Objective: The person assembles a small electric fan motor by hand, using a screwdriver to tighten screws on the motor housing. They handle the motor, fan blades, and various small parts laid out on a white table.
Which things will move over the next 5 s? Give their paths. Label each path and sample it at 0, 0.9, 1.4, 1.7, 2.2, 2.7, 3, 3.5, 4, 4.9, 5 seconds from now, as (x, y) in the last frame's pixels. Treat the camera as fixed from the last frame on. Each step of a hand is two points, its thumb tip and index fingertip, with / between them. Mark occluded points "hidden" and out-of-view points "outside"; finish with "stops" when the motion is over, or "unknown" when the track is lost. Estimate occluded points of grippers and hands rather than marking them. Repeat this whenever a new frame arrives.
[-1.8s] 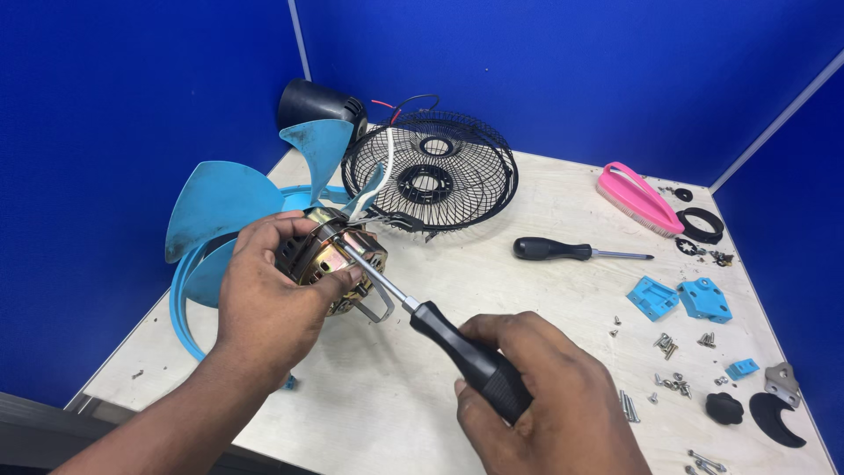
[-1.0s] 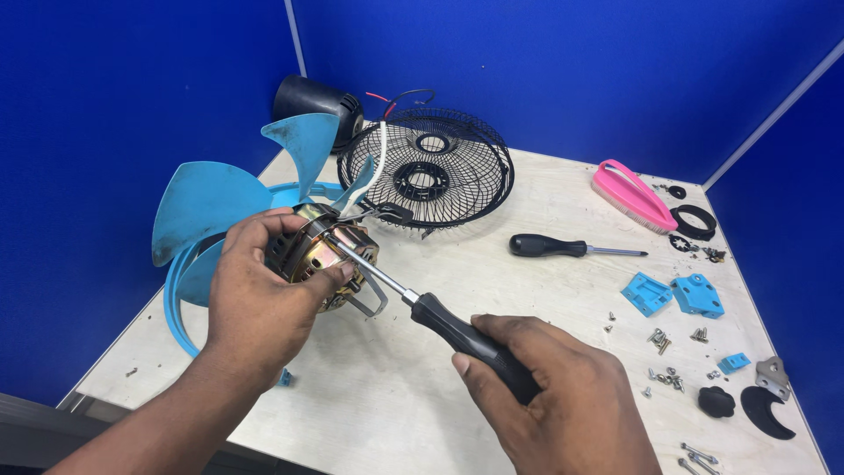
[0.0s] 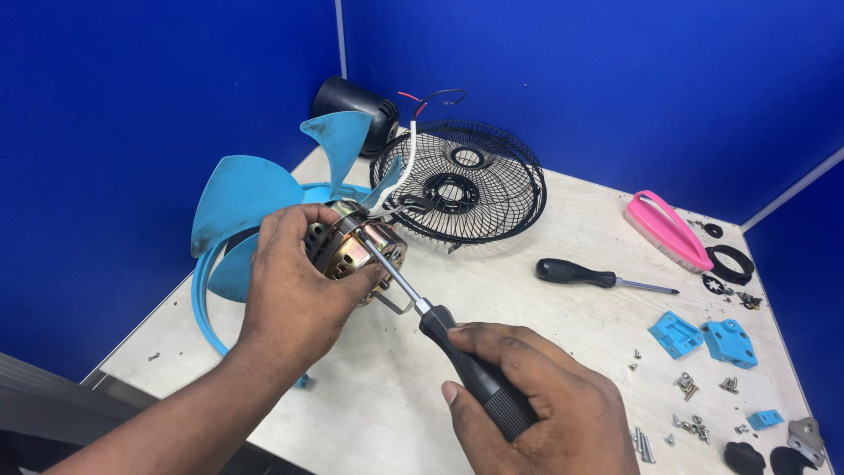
fan motor with blue blades: (353, 248) (350, 238) (354, 237) (346, 241) (334, 238) (339, 244) (338, 245) (341, 245) (383, 276) (406, 305) (406, 305)
large black-handled screwdriver: (442, 329) (473, 314) (463, 323) (449, 326) (446, 314) (433, 316) (436, 322) (441, 330) (511, 377) (551, 412) (561, 414)
left hand: (383, 270)/(335, 220) (368, 271)/(324, 217) (359, 274)/(326, 214) (357, 269)/(318, 218) (347, 259)/(303, 215) (349, 264)/(310, 212) (347, 268)/(318, 214) (356, 273)/(324, 217) (384, 309)/(402, 264) (520, 470)/(529, 404) outside/(573, 429)
right hand: (452, 396)/(458, 342) (495, 343)/(501, 314) (495, 354)/(492, 328) (464, 364)/(465, 327) (460, 364)/(469, 315) (441, 363)/(446, 317) (446, 367)/(448, 330) (447, 374)/(456, 345) (510, 420)/(516, 384) (540, 466)/(576, 430) outside/(592, 447)

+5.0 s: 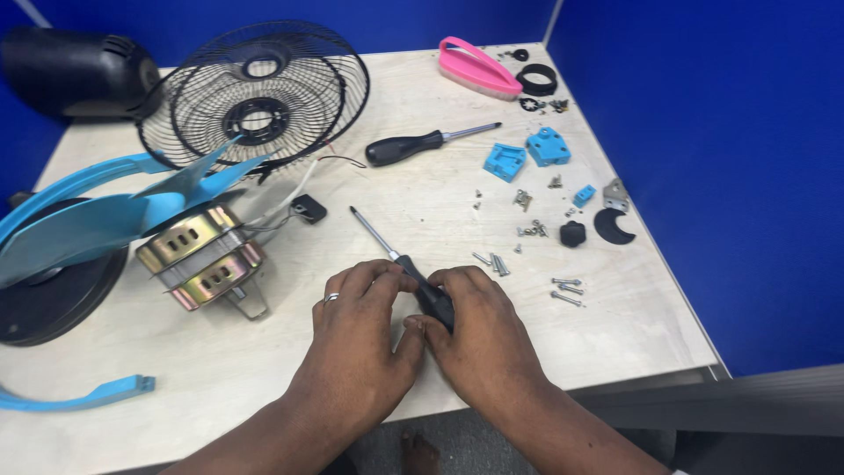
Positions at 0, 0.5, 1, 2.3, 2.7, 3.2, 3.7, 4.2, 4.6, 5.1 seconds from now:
fan motor with blue blades: (202, 257) (202, 257) (202, 257) (202, 257) (202, 257) (202, 257) (202, 257) (202, 257) (215, 275) (237, 260)
large black-handled screwdriver: (413, 274) (433, 260) stops
long silver bolt: (567, 298) (580, 296) (574, 305) (330, 285) (332, 294) (320, 307) (294, 290) (293, 276) (300, 298) (275, 288)
small silver nut: (554, 293) (589, 287) (589, 295) hidden hidden (262, 320) (231, 313) (170, 312) hidden hidden
left hand: (415, 326)/(409, 281) (557, 307)/(557, 289) (583, 308)/(585, 286) (284, 284)/(282, 291) (288, 289)/(288, 297) (262, 319)/(259, 321) (229, 318)/(234, 306) (164, 313)/(175, 311) (156, 330)/(150, 306) (193, 314)/(195, 285)
right hand: (424, 325)/(438, 286) (620, 305)/(613, 288) (622, 304)/(611, 309) (313, 276)/(309, 283) (298, 285)/(298, 291) (318, 293)/(308, 309) (259, 308)/(253, 296) (265, 287)/(271, 286) (275, 311)/(273, 314) (247, 304)/(255, 306)

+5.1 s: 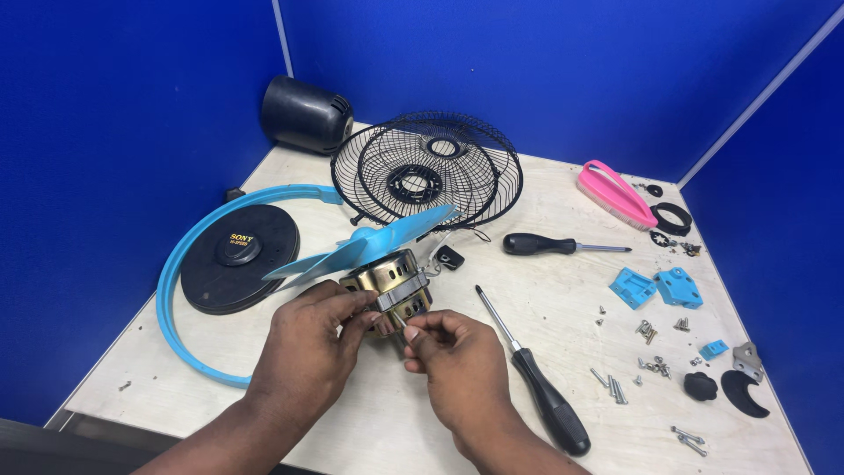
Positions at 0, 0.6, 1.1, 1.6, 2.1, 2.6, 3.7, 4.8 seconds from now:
left hand: (370, 321)/(374, 299) (389, 322)/(381, 300) (383, 332)/(378, 307) (372, 335)/(375, 296) (362, 295)/(361, 302) (364, 284)/(368, 284) (351, 284)/(353, 296) (354, 291)/(361, 279)
right hand: (405, 329)/(405, 332) (404, 330)/(401, 327) (421, 319)/(404, 319) (405, 316)/(402, 297) (416, 308)/(410, 304) (410, 314)/(405, 306) (399, 310)/(389, 305) (398, 305)/(384, 303)

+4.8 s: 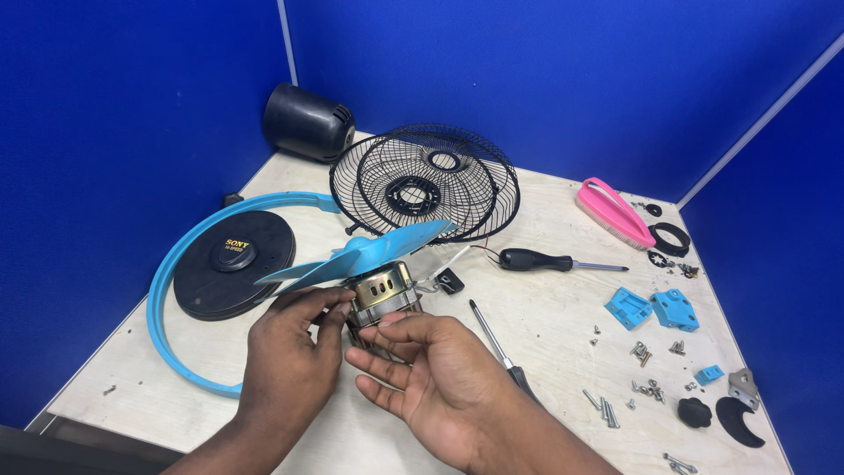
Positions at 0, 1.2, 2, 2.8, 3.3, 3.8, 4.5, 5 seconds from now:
left hand: (344, 305)/(352, 293) (352, 301)/(340, 305) (343, 292)/(332, 299) (352, 300)/(339, 293) (321, 343)/(334, 306) (352, 300)/(347, 323) (333, 308)/(331, 306) (359, 340)/(353, 297)
right hand: (387, 322)/(373, 319) (389, 321)/(375, 319) (392, 320)/(376, 321) (392, 318)/(377, 319) (394, 321)/(381, 323) (396, 320)/(379, 320) (396, 316)/(381, 320) (491, 389)/(510, 360)

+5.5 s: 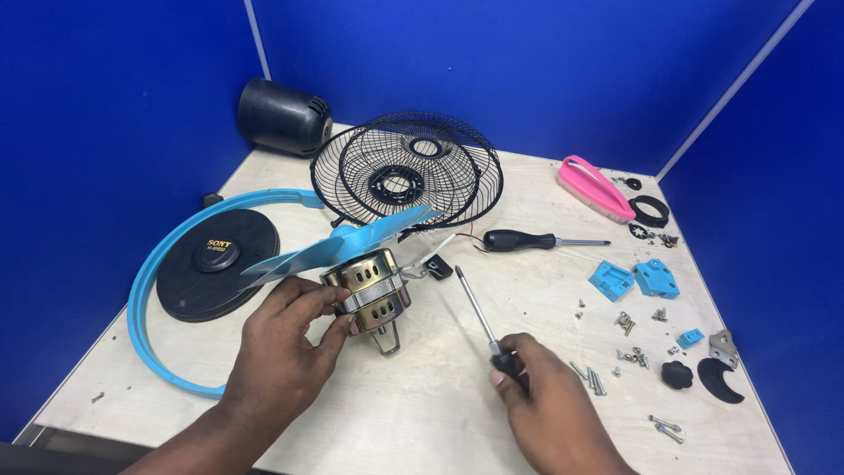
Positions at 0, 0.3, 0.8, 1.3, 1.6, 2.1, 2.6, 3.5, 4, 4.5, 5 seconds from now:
fan motor with blue blades: (368, 289) (375, 287) (377, 289) (377, 286) (362, 284) (378, 275) (400, 234) (404, 229) (407, 232) (408, 235) (411, 240)
large black-handled screwdriver: (505, 362) (444, 419) (434, 408) (462, 351) (435, 334) (427, 313) (481, 276) (490, 262) (478, 326) (483, 315) (497, 316)
left hand: (352, 323)/(351, 290) (359, 320)/(352, 289) (355, 323)/(354, 297) (356, 316)/(351, 290) (334, 310)/(333, 283) (353, 294)/(352, 270) (377, 219)/(371, 205) (378, 209)/(378, 200) (381, 207)/(383, 204) (397, 215)/(396, 205) (410, 214)/(411, 211)
right hand: (491, 370)/(503, 347) (444, 426)/(439, 407) (435, 414)/(432, 405) (435, 351)/(439, 360) (405, 339)/(405, 337) (402, 313)/(392, 309) (457, 258)/(434, 253) (479, 241)/(463, 248) (479, 396)/(476, 337) (491, 388)/(492, 318) (511, 386)/(502, 327)

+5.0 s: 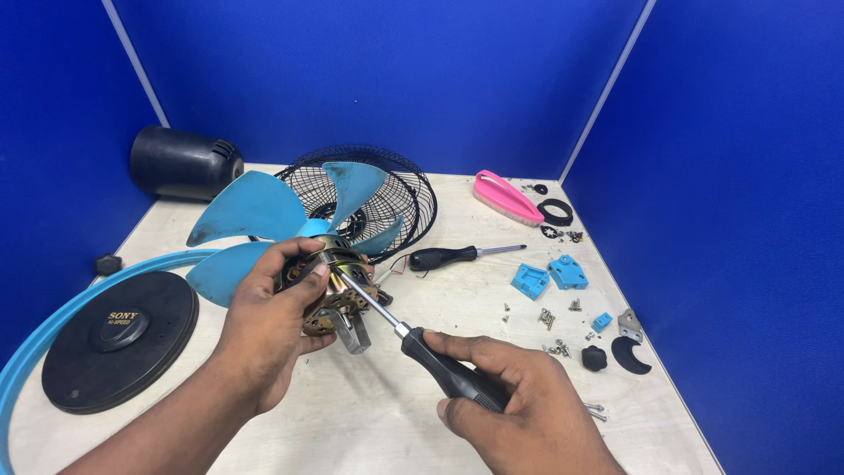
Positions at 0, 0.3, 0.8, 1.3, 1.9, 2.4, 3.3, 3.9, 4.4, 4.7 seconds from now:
fan motor with blue blades: (328, 282) (332, 276) (339, 264) (342, 259) (346, 259) (352, 260) (354, 265) stops
large black-handled screwdriver: (418, 346) (411, 334) (397, 320) (398, 312) (397, 313) (406, 313) (411, 313) (415, 321) (413, 316) (402, 321)
left hand: (323, 257)/(325, 252) (318, 248)/(317, 244) (299, 235)/(307, 231) (301, 225)/(309, 222) (304, 219)/(313, 222) (311, 222)/(319, 223) (316, 220)/(321, 228) (318, 224)/(319, 230) (315, 216)/(316, 222) (317, 219)/(318, 229)
right hand: (444, 411)/(431, 353) (435, 401)/(422, 343) (420, 388)/(402, 325) (419, 380)/(421, 332) (421, 393)/(428, 327) (432, 371)/(442, 338) (449, 387)/(484, 341) (459, 350)/(479, 344) (461, 389)/(485, 389) (434, 366)/(463, 368)

